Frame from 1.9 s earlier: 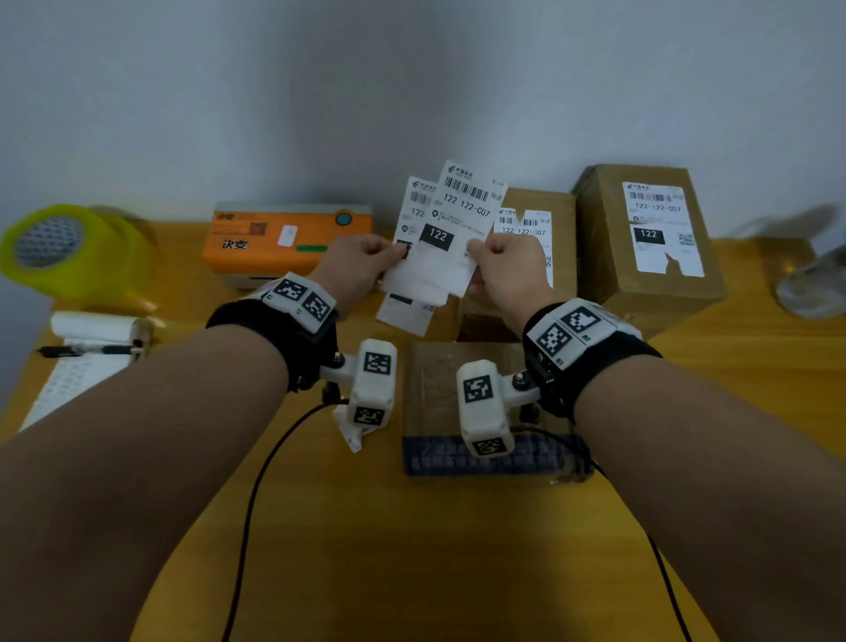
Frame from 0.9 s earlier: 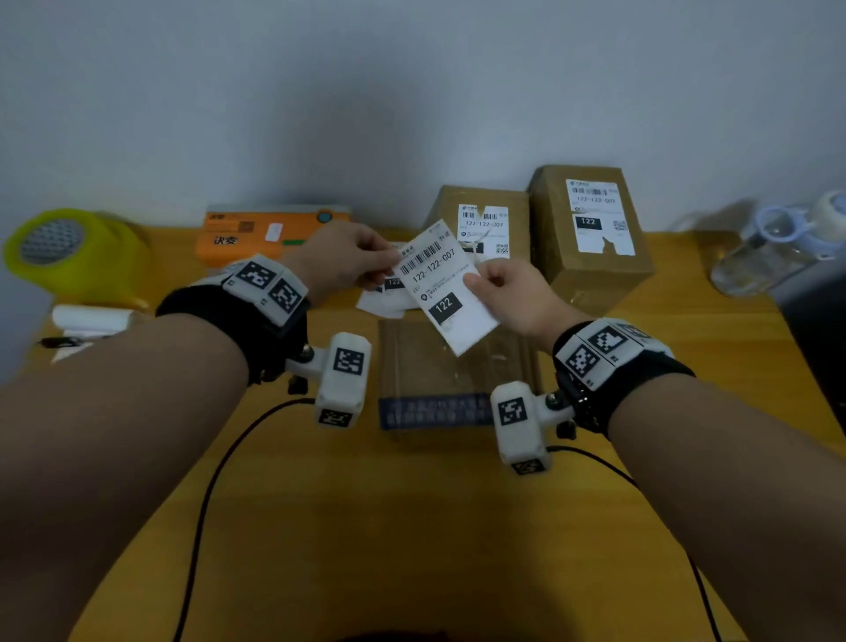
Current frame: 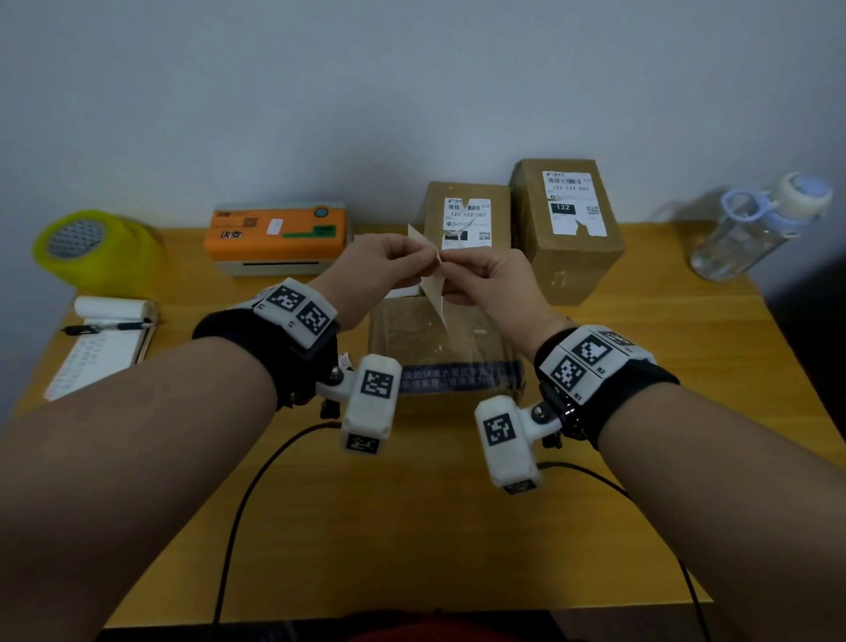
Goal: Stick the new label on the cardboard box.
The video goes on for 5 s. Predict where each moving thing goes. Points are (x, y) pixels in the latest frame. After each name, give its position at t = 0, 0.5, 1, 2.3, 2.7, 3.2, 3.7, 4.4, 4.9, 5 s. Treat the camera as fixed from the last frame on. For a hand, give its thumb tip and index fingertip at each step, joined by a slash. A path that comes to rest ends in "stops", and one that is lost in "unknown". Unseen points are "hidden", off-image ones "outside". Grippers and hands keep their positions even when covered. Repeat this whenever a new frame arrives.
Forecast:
new white shipping label: (428, 275) (430, 275) (431, 290) (419, 287) (437, 278) (402, 251) (451, 237) (458, 236) (426, 271) (419, 269)
left hand: (432, 250)/(442, 259) (439, 253)/(445, 259) (436, 253)/(437, 259) (418, 265)/(417, 266) (413, 259)/(401, 231) (391, 230)/(403, 241) (407, 269)/(411, 282) (414, 287)/(419, 291) (413, 270)/(419, 276) (413, 265)/(420, 272)
right hand: (443, 266)/(433, 251) (452, 266)/(440, 253) (443, 267)/(431, 256) (422, 260)/(417, 263) (451, 250)/(447, 252) (394, 292)/(406, 243) (455, 242)/(445, 237) (461, 240)/(453, 235) (433, 257)/(443, 237) (425, 257)/(419, 255)

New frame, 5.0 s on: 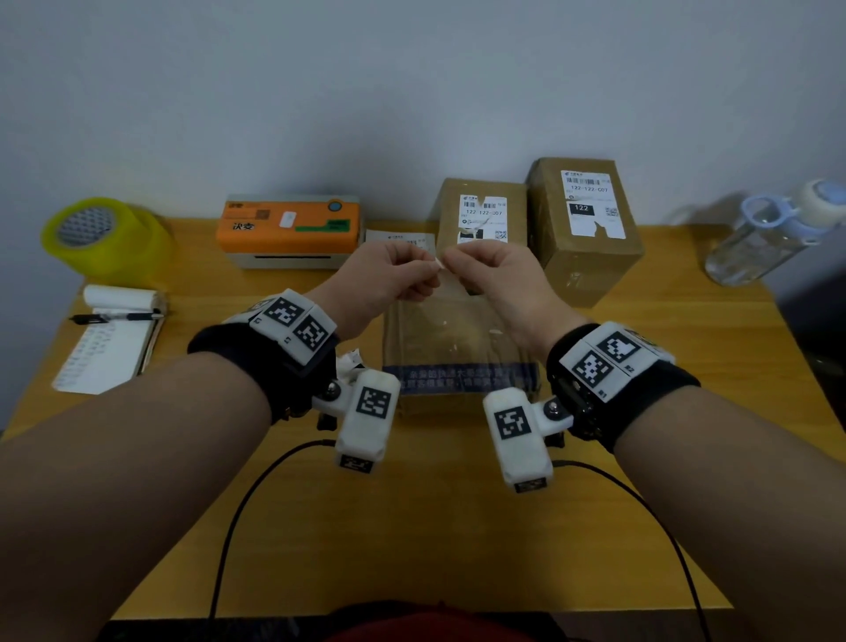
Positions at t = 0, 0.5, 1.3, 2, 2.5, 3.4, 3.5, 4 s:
new white shipping label: (440, 267) (428, 299) (416, 266) (434, 276) (429, 296) (429, 280) (428, 279) (417, 264)
left hand: (435, 263)/(441, 271) (439, 262)/(443, 272) (433, 261)/(439, 270) (441, 257)/(444, 266) (430, 283)/(432, 294) (427, 285)/(431, 284) (426, 284)/(432, 286) (432, 277)/(427, 289)
right hand: (447, 255)/(440, 253) (444, 257)/(434, 261) (449, 259)/(441, 264) (453, 249)/(442, 266) (442, 284)/(439, 290) (443, 276)/(438, 284) (444, 275)/(435, 283) (431, 284)/(429, 286)

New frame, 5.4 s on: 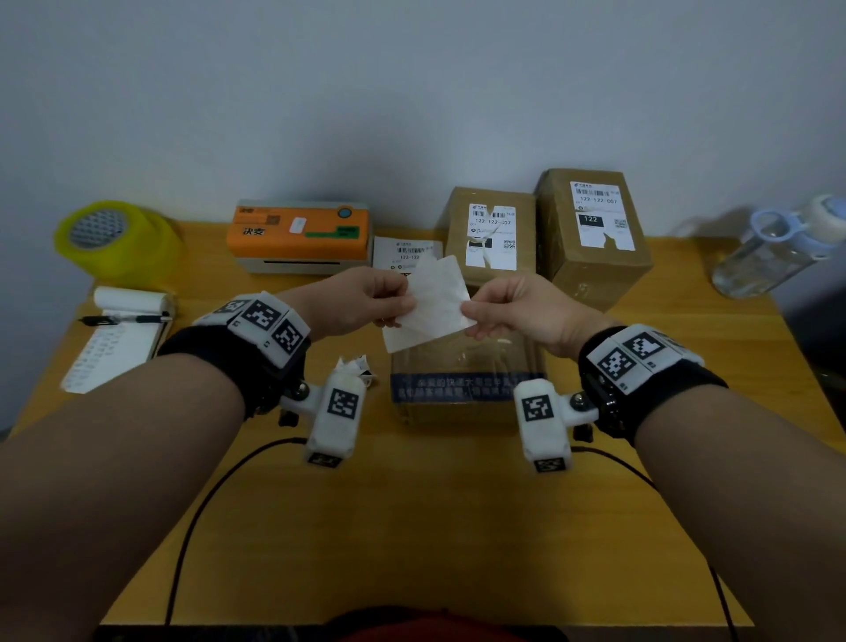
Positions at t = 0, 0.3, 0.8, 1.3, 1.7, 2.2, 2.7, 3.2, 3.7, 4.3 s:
new white shipping label: (430, 303) (436, 311) (432, 300) (439, 283) (439, 273) (439, 279) (436, 274) (453, 283) (444, 280) (486, 260)
white label backing paper: hidden hidden hidden hidden hidden hidden hidden (368, 285) (347, 290) (293, 314)
left hand: (415, 303)/(404, 320) (426, 306)/(417, 322) (439, 260)/(435, 284) (403, 249)/(406, 269) (387, 241)/(395, 254) (410, 243)/(417, 277) (409, 263)/(406, 274) (357, 268)/(356, 276) (320, 281)/(317, 292) (287, 309)/(285, 324)
right hand: (461, 309)/(462, 317) (457, 276)/(441, 287) (451, 271)/(448, 284) (479, 264)/(472, 278) (490, 257)/(472, 265) (463, 278)/(466, 294) (476, 270)/(475, 280) (500, 272)/(495, 279) (486, 270)/(479, 282) (529, 256)/(521, 280)

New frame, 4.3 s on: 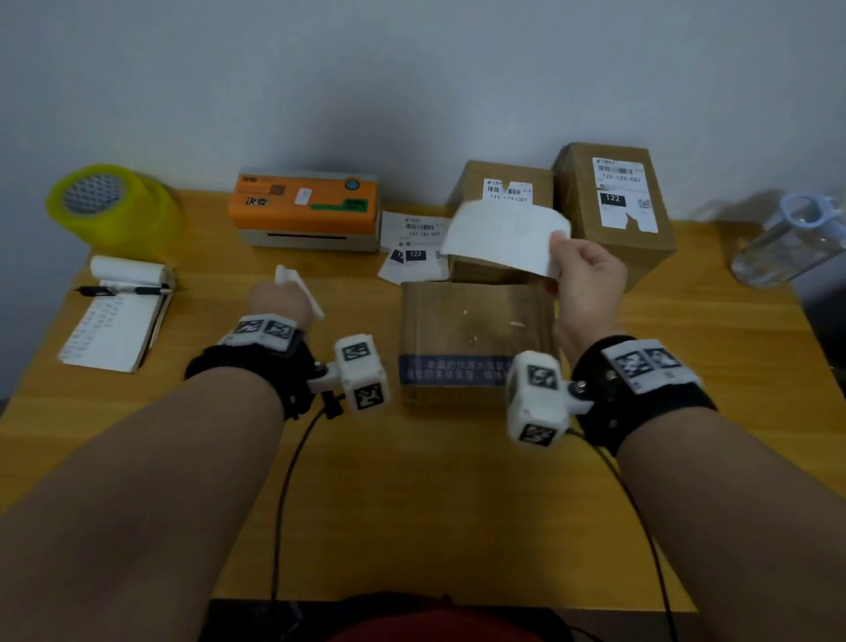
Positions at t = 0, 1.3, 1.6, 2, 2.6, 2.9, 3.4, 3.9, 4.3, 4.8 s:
new white shipping label: (505, 237) (478, 211) (468, 264) (476, 306) (474, 322) (475, 325) (476, 327) (474, 327) (475, 329) (477, 322)
white label backing paper: (299, 290) hidden (346, 314) stops
left hand: (292, 283)/(289, 300) (492, 206)/(488, 228) (440, 251)/(442, 246) (447, 308)/(438, 282) (439, 307)/(429, 312) (441, 311)/(427, 312) (441, 312)/(428, 315) (438, 311)/(426, 316) (426, 294)/(410, 300) (474, 321)/(474, 284)
right hand: (551, 234)/(542, 260) (465, 230)/(476, 247) (487, 250)/(511, 226) (523, 306)/(525, 318) (518, 315)/(523, 316) (520, 317)/(530, 314) (500, 339)/(527, 294) (493, 346)/(520, 296) (421, 356)/(448, 296) (485, 324)/(489, 284)

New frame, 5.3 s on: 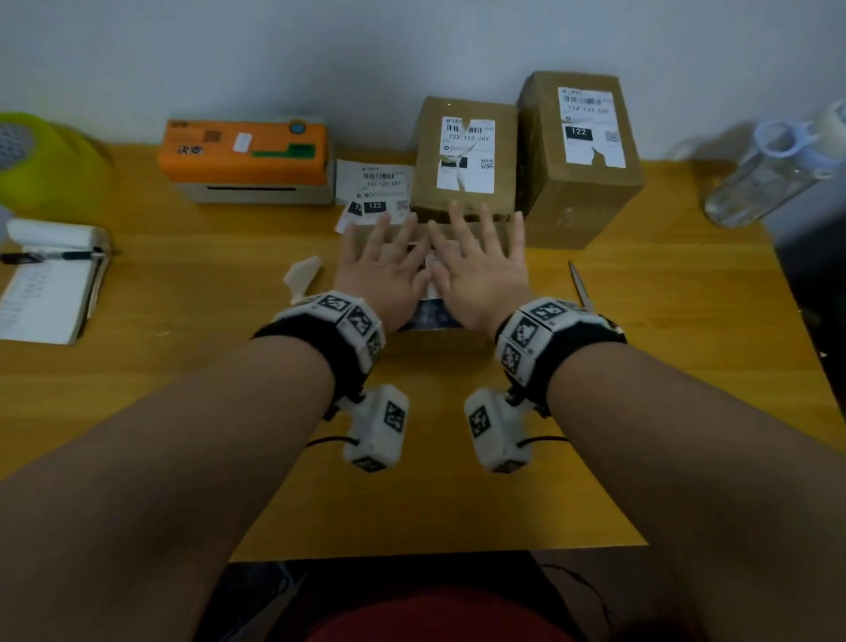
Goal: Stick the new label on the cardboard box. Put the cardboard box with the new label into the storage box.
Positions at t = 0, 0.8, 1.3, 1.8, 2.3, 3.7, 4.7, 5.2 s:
new white shipping label: (431, 270) (425, 269) (349, 264) (239, 232) outside (162, 519) (155, 531) (155, 531)
cardboard box with blue tape: (431, 287) (426, 283) (366, 288) (261, 228) outside (168, 513) (162, 525) (162, 525)
left hand: (428, 265)/(427, 228) (386, 235)/(354, 240) (285, 244)/(284, 270) (161, 268)/(190, 279) outside (139, 549)/(136, 546) (96, 587)/(93, 578) outside
right hand: (435, 257)/(434, 219) (479, 273)/(489, 280) (434, 217)/(444, 212) (264, 257)/(339, 187) outside/(45, 442) (179, 518)/(197, 504) (147, 534)/(159, 523) outside

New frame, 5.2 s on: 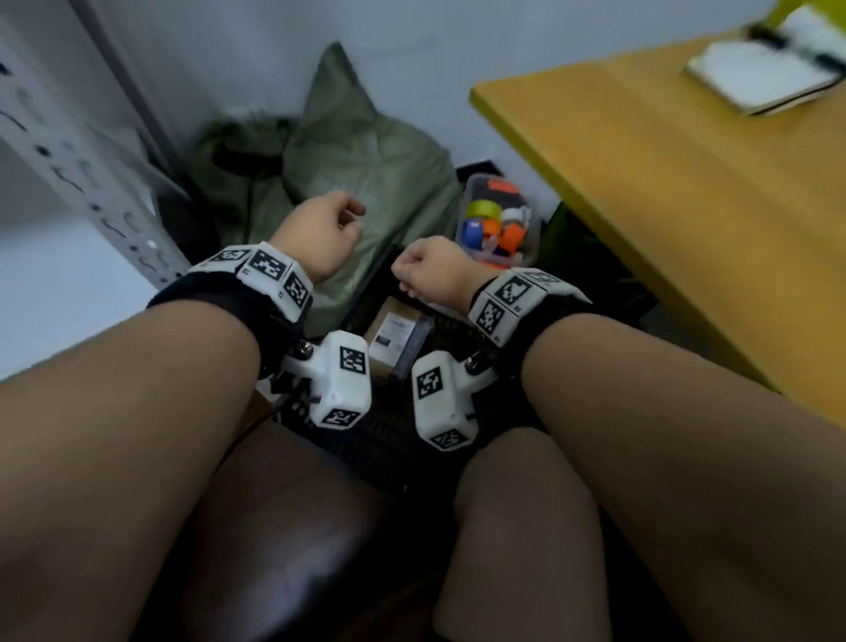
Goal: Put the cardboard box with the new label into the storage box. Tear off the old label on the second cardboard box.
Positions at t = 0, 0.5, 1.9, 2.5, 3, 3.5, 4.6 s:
left hand: (360, 222)/(361, 212) outside outside outside outside outside outside
right hand: (400, 270)/(406, 292) outside outside outside outside outside outside

